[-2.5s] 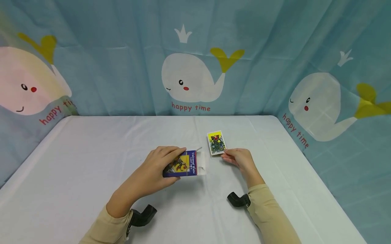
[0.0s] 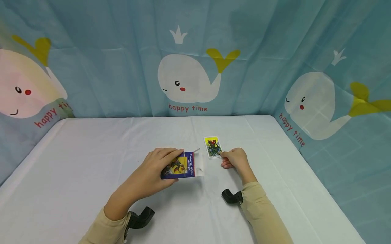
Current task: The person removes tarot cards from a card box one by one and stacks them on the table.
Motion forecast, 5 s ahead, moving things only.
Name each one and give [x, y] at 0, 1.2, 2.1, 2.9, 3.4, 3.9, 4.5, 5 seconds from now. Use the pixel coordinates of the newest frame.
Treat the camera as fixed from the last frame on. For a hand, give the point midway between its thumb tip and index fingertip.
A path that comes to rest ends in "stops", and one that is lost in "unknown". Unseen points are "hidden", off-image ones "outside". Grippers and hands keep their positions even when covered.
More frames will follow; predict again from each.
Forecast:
right hand: [219, 156] [209, 149] [195, 159] [194, 162] [195, 161] [198, 158] [199, 158] [205, 157]

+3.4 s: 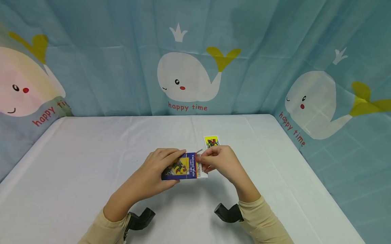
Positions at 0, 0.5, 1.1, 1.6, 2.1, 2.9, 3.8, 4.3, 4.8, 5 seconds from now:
tarot card with red-robed figure: [199, 167] [200, 166] [201, 166] [204, 166] [206, 165] [210, 162] [216, 147] [219, 138] stops
right hand: [195, 161] [198, 158] [198, 158] [205, 156] [211, 155] [219, 151] [231, 143] [232, 142] [229, 144] [227, 145]

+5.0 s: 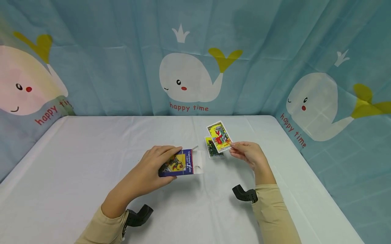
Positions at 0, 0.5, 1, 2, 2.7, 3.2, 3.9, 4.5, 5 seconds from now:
purple tarot card box: [178, 163] [178, 164] [178, 164] [178, 164] [179, 164] [179, 164] [178, 164] [173, 161] [165, 150]
tarot card with red-robed figure: [219, 136] [217, 140] [214, 143] [214, 145] stops
left hand: [175, 164] [175, 165] [175, 165] [175, 165] [176, 166] [176, 166] [176, 165] [170, 161] [160, 153]
right hand: [228, 146] [222, 150] [219, 153] [220, 155] [220, 156] [220, 152] [212, 153] [226, 145] [234, 143]

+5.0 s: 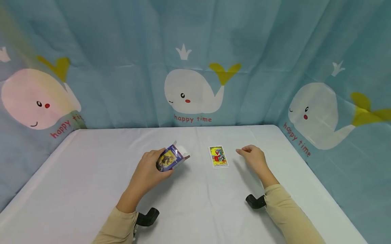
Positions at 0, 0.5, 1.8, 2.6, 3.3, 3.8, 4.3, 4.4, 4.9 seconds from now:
purple tarot card box: [169, 159] [165, 158] [161, 164] stops
stack of tarot cards: [218, 156] [218, 156] [218, 156] [218, 156] [218, 156] [220, 161] [195, 162] [202, 168] [208, 177]
left hand: [164, 161] [160, 162] [153, 159] [129, 131] [157, 153] [165, 171] [201, 171] [200, 171] [213, 186]
right hand: [237, 151] [240, 151] [237, 141] [237, 137] [216, 149] [216, 159] [188, 160] [188, 158] [205, 157]

